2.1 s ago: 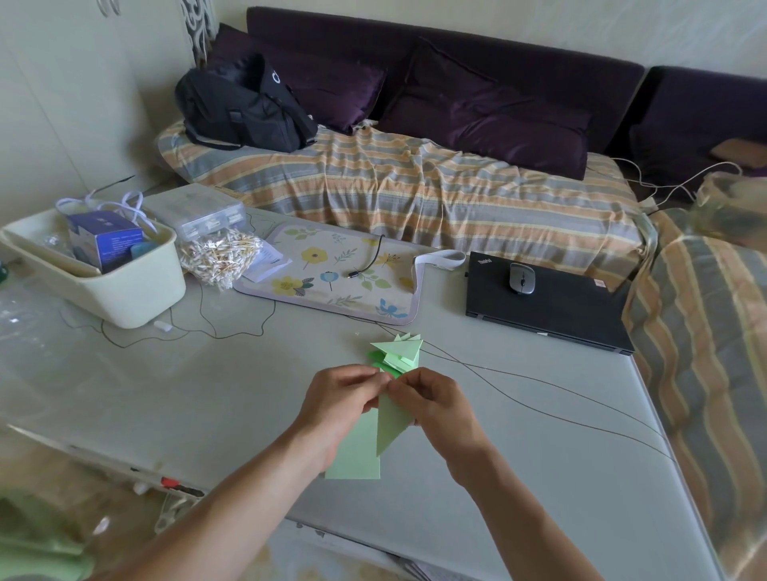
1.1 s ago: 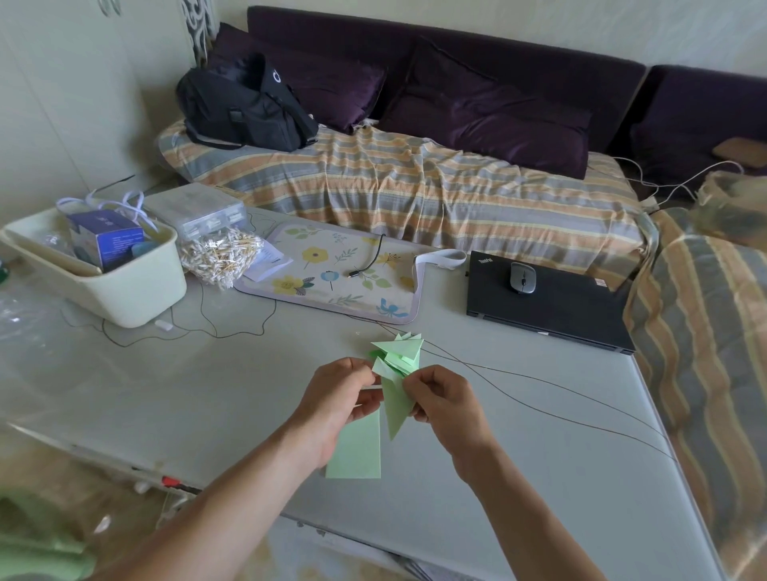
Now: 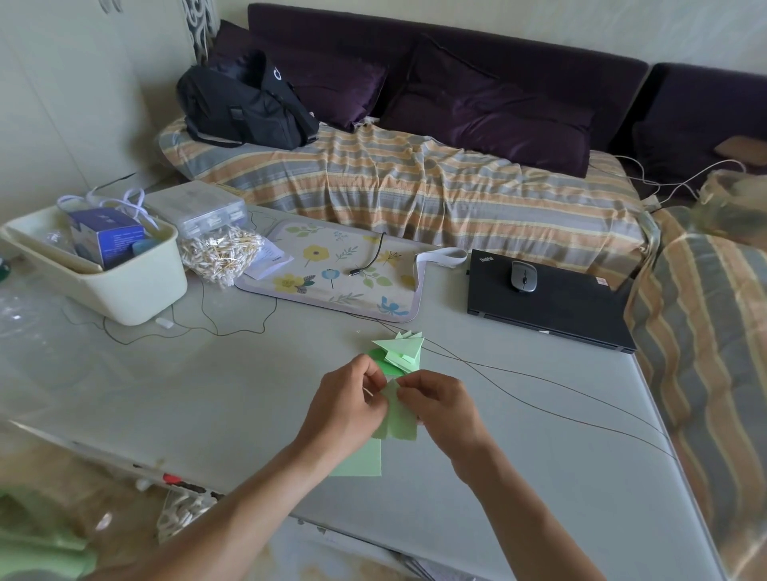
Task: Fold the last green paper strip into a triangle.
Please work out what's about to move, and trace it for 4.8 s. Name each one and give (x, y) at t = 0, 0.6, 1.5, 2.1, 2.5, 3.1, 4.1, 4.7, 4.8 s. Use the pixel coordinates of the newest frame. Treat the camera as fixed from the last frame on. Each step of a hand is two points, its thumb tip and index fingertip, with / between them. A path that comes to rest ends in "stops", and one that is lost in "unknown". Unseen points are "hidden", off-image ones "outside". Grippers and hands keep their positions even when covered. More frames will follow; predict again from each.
left hand: (382, 395)/(383, 387) (430, 432)/(390, 388) (386, 395)/(388, 393) (368, 379)/(378, 381) (367, 378)/(386, 375) (385, 387)/(382, 385) (370, 392)/(378, 396) (383, 403)/(385, 402) (383, 402)/(384, 403)

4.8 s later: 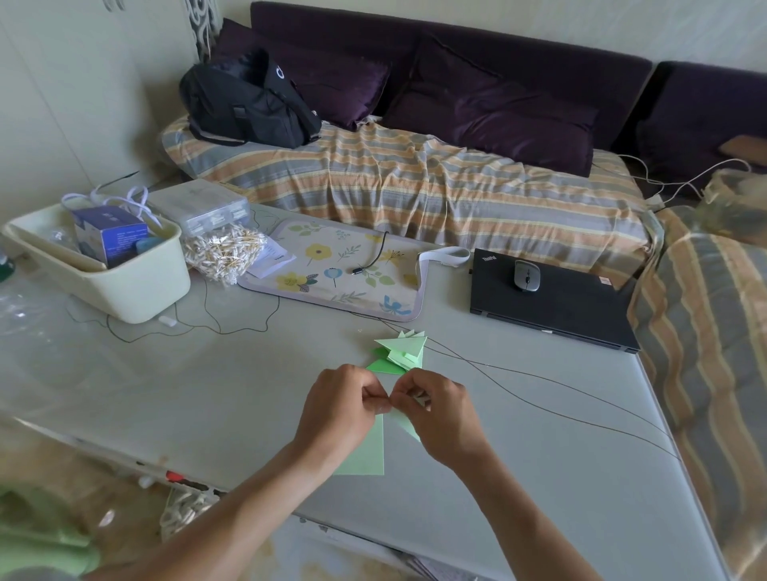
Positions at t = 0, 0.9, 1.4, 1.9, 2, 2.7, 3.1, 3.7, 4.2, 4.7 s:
light green folded paper triangle: (401, 418) (398, 412) (397, 410) (398, 417) (395, 416) (383, 409) (383, 407) (385, 404) (387, 416) (390, 418)
left hand: (385, 401)/(387, 401) (375, 385)/(381, 388) (368, 386)/(375, 389) (385, 385)/(382, 393) (381, 386)/(381, 397) (384, 395)/(384, 394) (371, 392)/(379, 393) (349, 390)/(369, 392) (380, 398)/(372, 401) (353, 395)/(369, 398)
right hand: (397, 398)/(396, 402) (408, 394)/(404, 396) (417, 394)/(410, 397) (404, 390)/(405, 395) (403, 391)/(405, 395) (396, 400)/(393, 400) (399, 396)/(396, 398) (403, 393)/(413, 402) (399, 400)/(401, 404) (394, 402)/(394, 405)

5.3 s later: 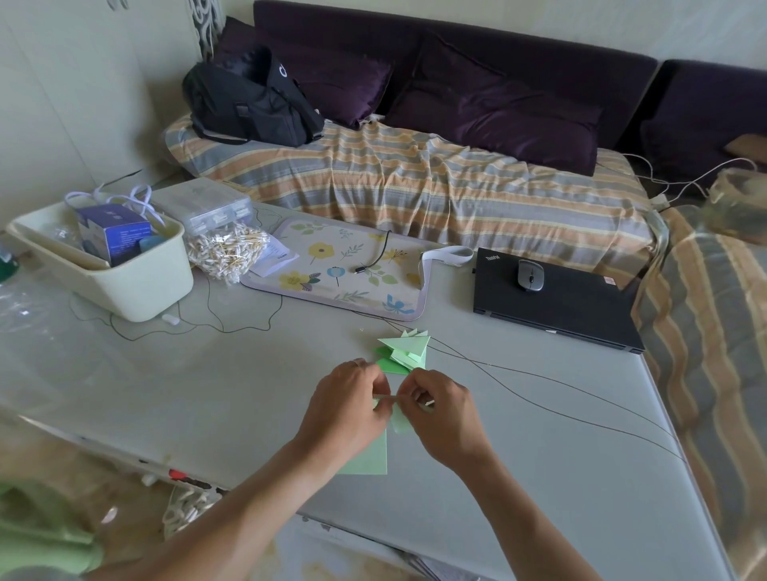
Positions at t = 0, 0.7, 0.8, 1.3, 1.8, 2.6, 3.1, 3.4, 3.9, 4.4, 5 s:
light green folded paper triangle: (399, 418) (388, 411) (388, 404) (389, 374) (385, 372) (421, 344) stops
light green paper strip: (369, 454) (369, 454) (369, 454) (369, 454) (369, 454) (373, 437) (369, 445) (371, 449) (372, 442) (388, 416) (395, 406)
left hand: (386, 392)/(385, 393) (385, 389)/(381, 394) (378, 387)/(377, 392) (391, 379)/(376, 374) (372, 386)/(376, 398) (355, 457)/(367, 408) (346, 459)/(368, 407) (351, 462)/(373, 397) (366, 464)/(352, 376) (361, 400)/(367, 404) (367, 389)/(376, 384)
right hand: (406, 398)/(405, 402) (400, 395)/(401, 400) (410, 392)/(409, 398) (423, 384)/(418, 392) (410, 397)/(411, 412) (428, 377)/(424, 385) (419, 375)/(411, 376) (392, 413)/(389, 425) (383, 423)/(392, 410) (408, 397)/(417, 385) (409, 388)/(417, 390)

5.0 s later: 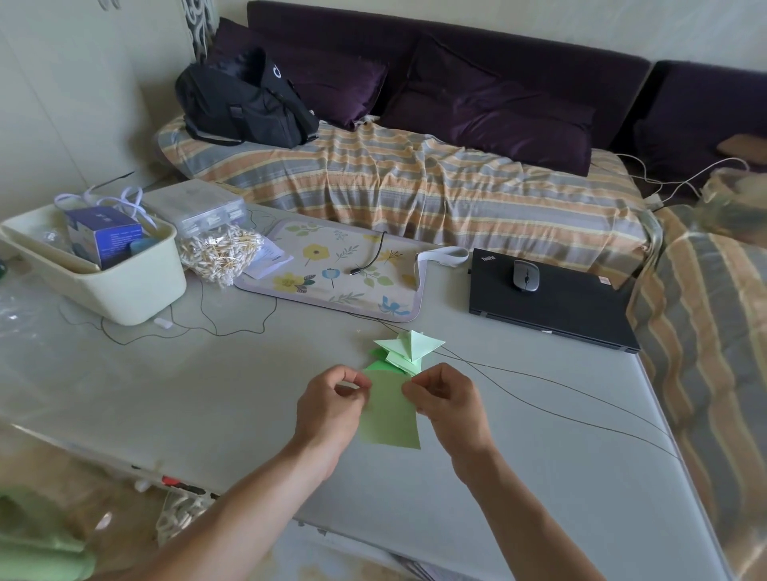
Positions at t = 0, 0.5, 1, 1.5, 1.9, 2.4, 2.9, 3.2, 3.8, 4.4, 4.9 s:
light green paper strip: (389, 410) (380, 428) (376, 428) (377, 424) (375, 425) (375, 425) (379, 421) (385, 418) (377, 431) (374, 438) (396, 415)
left hand: (362, 392)/(371, 387) (375, 387)/(379, 391) (392, 403)/(385, 406) (385, 402)/(393, 391) (382, 406)/(389, 391) (381, 405)/(382, 397) (382, 398)/(386, 393) (383, 393)/(385, 387) (383, 379)/(383, 379) (382, 373)/(377, 380) (384, 388)/(387, 389)
right hand: (405, 390)/(413, 392) (384, 408)/(388, 401) (398, 403)/(399, 404) (401, 397)/(405, 404) (397, 398)/(402, 403) (398, 398)/(402, 403) (394, 387)/(406, 382) (380, 394)/(382, 405) (376, 412)/(373, 418) (371, 416)/(369, 420) (394, 394)/(395, 408)

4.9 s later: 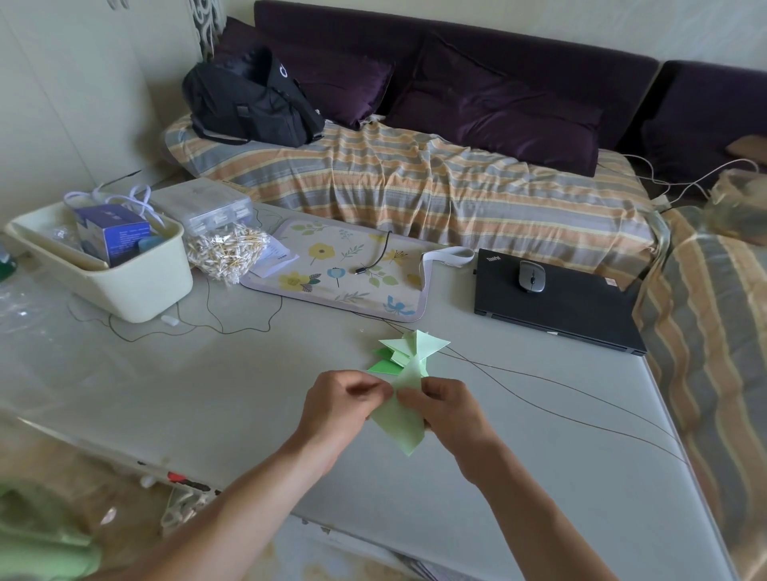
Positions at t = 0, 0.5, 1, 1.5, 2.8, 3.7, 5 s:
light green paper strip: (401, 414) (400, 419) (402, 422) (390, 405) (402, 425) (400, 396) (401, 405)
left hand: (390, 388)/(393, 389) (391, 387)/(396, 387) (391, 397)/(398, 399) (381, 382)/(385, 384) (386, 402)/(390, 407) (371, 386)/(373, 388) (385, 385)/(385, 385)
right hand: (400, 394)/(400, 407) (396, 387)/(400, 404) (411, 373)/(410, 385) (398, 388)/(400, 398) (393, 397)/(409, 376) (404, 396)/(406, 382) (405, 376)/(397, 383)

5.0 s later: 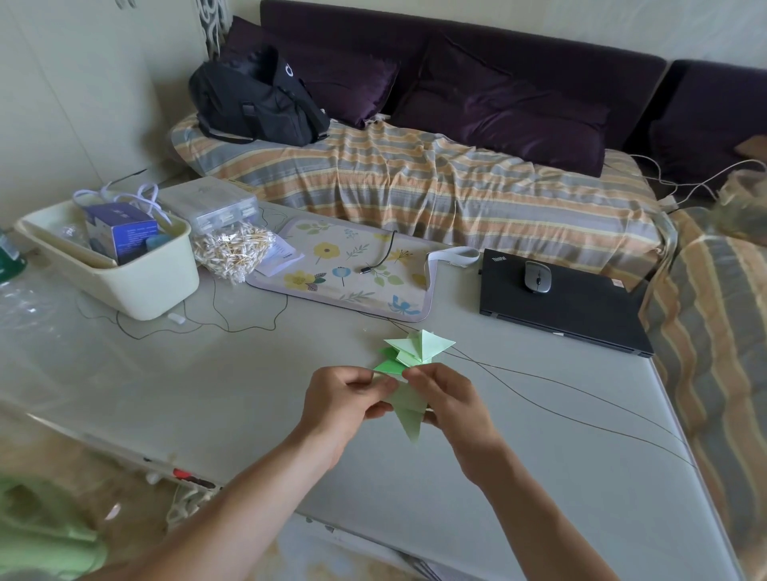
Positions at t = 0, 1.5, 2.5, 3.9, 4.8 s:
light green paper strip: (407, 405) (404, 408) (395, 410) (392, 405) (395, 419)
left hand: (392, 385)/(391, 385) (385, 383)/(383, 380) (387, 378)/(391, 382) (403, 385)/(391, 387) (385, 378)/(381, 404)
right hand: (411, 376)/(403, 383) (410, 387)/(411, 396) (403, 394)/(405, 402) (410, 390)/(399, 385) (404, 401)/(399, 401)

